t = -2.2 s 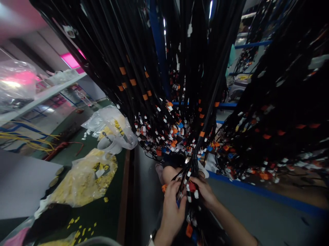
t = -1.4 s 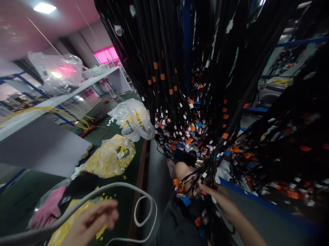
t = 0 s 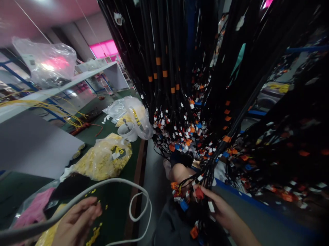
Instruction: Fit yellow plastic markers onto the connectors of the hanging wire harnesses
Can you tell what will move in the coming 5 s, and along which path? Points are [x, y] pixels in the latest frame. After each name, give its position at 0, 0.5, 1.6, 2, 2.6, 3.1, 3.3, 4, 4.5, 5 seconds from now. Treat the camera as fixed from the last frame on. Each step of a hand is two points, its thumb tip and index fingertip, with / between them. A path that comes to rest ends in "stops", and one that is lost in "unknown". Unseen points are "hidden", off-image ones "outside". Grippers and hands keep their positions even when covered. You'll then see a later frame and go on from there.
black wire harness with coloured connectors: [199, 186] [199, 184] [196, 180] [196, 180] [194, 182] [197, 188] [197, 189] [200, 193] [199, 191] [203, 192]
small yellow plastic marker: [99, 202] hidden [188, 180] [191, 181] hidden hidden hidden hidden hidden hidden
right hand: [202, 187]/[196, 188] [200, 184]/[196, 187] [195, 178]/[192, 179] [195, 180]/[192, 179] [192, 182]/[189, 179] [193, 188]/[190, 188] [194, 189]/[190, 189] [206, 194]/[205, 205] [202, 190]/[199, 193] [212, 193]/[206, 194]

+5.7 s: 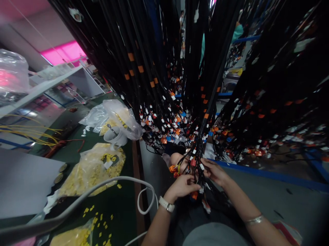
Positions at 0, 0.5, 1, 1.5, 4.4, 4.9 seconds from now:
left hand: [200, 187]/[198, 187] [194, 188]/[196, 190] [186, 169]/[193, 169] [174, 164]/[190, 165] unknown

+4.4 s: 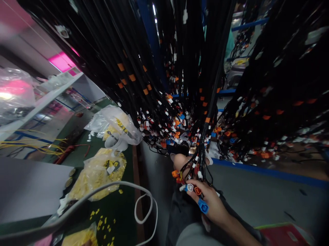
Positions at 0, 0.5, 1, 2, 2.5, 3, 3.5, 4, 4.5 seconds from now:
black wire harness with coloured connectors: [195, 174] [199, 174] [198, 173] [196, 175] [191, 174] [187, 174] stops
handful of yellow plastic markers: hidden hidden outside [186, 185] [182, 184] hidden hidden hidden hidden
right hand: [189, 191]/[186, 184] [195, 191]/[192, 184] [197, 191]/[193, 186] [193, 188]/[189, 185] [189, 185]/[186, 183] [186, 186]/[182, 184] [185, 189]/[184, 188] stops

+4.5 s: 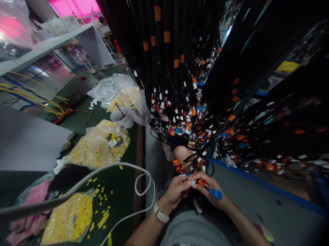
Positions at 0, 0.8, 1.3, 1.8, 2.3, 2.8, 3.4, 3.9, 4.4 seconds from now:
handful of yellow plastic markers: hidden hidden hidden [181, 180] [180, 179] [186, 178] [188, 180] hidden hidden
left hand: [192, 182]/[195, 186] [190, 178]/[190, 184] [181, 178]/[179, 171] [179, 169]/[185, 171] [181, 173]/[184, 169] [187, 178]/[186, 177] [190, 181]/[189, 180] [191, 185]/[191, 184] [189, 185]/[191, 186]
right hand: [193, 184]/[191, 182] [197, 183]/[195, 176] [201, 185]/[196, 178] [195, 185]/[191, 182] [191, 182]/[191, 180] [195, 186]/[193, 183] [194, 187]/[192, 184] [193, 186]/[190, 183] [192, 185]/[188, 183]

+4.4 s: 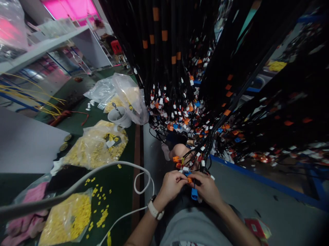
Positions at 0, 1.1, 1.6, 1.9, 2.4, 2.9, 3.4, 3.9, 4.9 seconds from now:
left hand: [186, 180]/[189, 181] [195, 182]/[197, 186] [195, 182]/[197, 187] [189, 175]/[190, 181] [185, 173]/[187, 174] [181, 172]/[180, 167] [182, 173]/[183, 168] [181, 169]/[183, 170] [187, 177]/[186, 174]
right hand: [190, 180]/[186, 179] [193, 183]/[189, 179] [192, 183]/[188, 180] [192, 183]/[190, 176] [214, 190]/[209, 181] [194, 180]/[190, 178] [193, 179]/[188, 168] [191, 182]/[186, 172] [189, 181]/[186, 173]

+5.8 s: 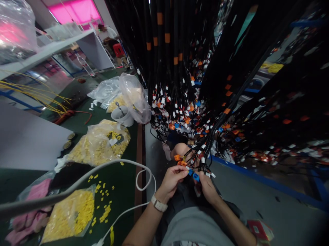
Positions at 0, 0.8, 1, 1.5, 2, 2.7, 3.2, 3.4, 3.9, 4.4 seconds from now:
handful of yellow plastic markers: [187, 172] [195, 179] [195, 179] [194, 182] [196, 186] hidden hidden hidden hidden hidden
left hand: [189, 173]/[188, 171] [196, 179]/[196, 178] [196, 180]/[196, 178] [197, 183]/[193, 180] [199, 188]/[194, 188] [196, 186]/[191, 187] [201, 188]/[194, 190] [201, 188]/[193, 190] [187, 169]/[188, 181] [173, 159]/[174, 166]
right hand: [199, 172]/[194, 184] [197, 170]/[198, 186] [197, 171]/[197, 187] [197, 173]/[197, 188] [198, 176]/[199, 190] [196, 174]/[198, 190] [197, 178]/[200, 193] [197, 177]/[199, 193] [196, 167]/[197, 183] [195, 173]/[190, 166]

